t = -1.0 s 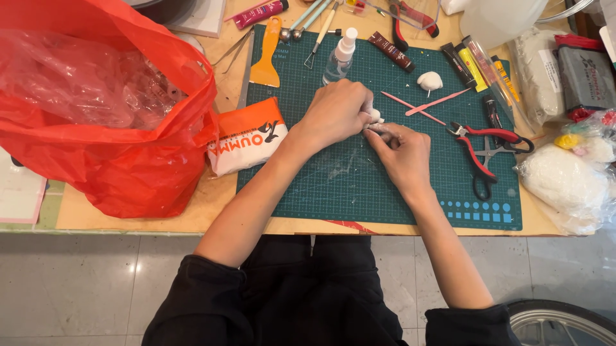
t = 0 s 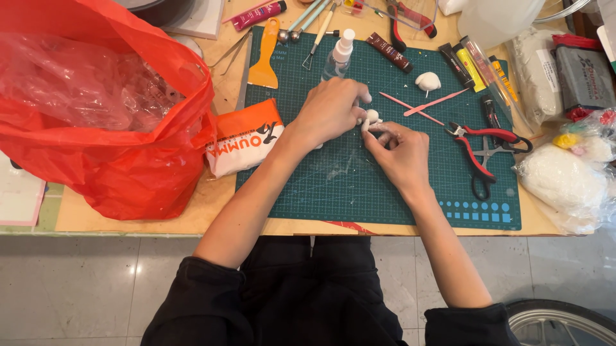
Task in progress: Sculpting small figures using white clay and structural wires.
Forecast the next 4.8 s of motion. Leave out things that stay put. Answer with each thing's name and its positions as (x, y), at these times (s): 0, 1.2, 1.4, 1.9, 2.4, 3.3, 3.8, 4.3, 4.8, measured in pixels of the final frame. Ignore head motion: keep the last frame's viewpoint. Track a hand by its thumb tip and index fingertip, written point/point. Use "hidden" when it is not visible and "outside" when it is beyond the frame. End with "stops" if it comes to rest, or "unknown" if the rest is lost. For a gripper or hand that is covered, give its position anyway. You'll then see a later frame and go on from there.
small white clay piece: (366, 125) (365, 127) (364, 126) (398, 101) (401, 91) (403, 90) (404, 94) (401, 89) (400, 96)
rough white clay chunk: (319, 146) (319, 146) (319, 146) (319, 146) (319, 146) (322, 128) (307, 103) stops
left hand: (363, 114)/(365, 101) (366, 119)/(371, 106) (365, 120)/(369, 103) (396, 94)/(394, 95) (394, 85)/(387, 81) (320, 135)/(320, 127) (395, 104)/(397, 74) (388, 92)/(390, 82) (396, 97)/(410, 64)
right hand: (366, 134)/(369, 126) (367, 136)/(378, 129) (362, 133)/(370, 128) (410, 104)/(392, 100) (401, 94)/(396, 101) (409, 90)/(398, 84) (417, 87)/(399, 92) (419, 84)/(381, 92) (412, 92)/(399, 99)

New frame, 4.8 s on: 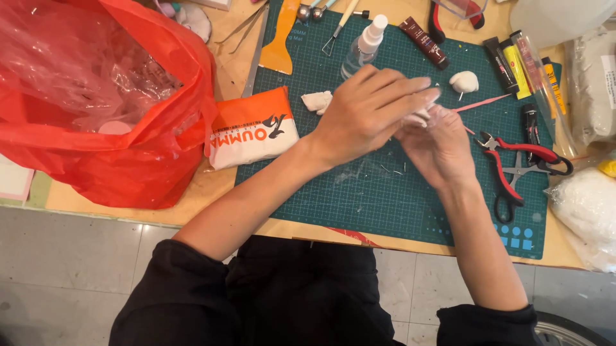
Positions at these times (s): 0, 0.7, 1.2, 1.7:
left hand: (414, 119)/(437, 85) (416, 122)/(420, 117) (404, 112)/(430, 90) (417, 120)/(447, 82)
right hand: (436, 110)/(419, 114) (431, 115)/(406, 117) (435, 107)/(413, 102) (441, 111)/(417, 116)

